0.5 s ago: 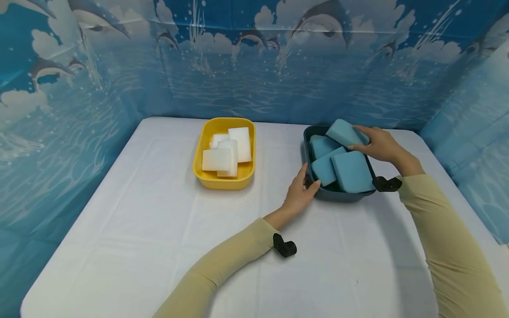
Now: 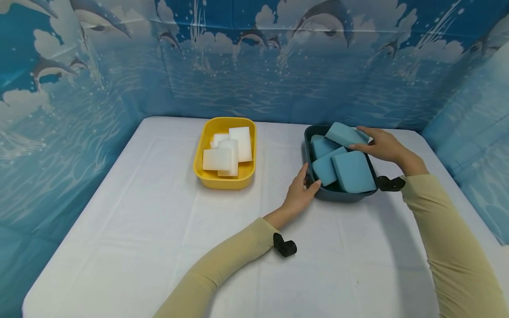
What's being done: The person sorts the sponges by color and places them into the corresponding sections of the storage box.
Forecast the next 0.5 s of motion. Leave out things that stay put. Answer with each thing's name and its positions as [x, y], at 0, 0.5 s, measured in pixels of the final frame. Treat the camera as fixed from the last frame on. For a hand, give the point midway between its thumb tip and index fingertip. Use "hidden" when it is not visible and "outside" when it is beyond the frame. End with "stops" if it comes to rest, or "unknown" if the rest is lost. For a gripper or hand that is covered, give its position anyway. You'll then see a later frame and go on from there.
right hand: [361, 136] [373, 135]

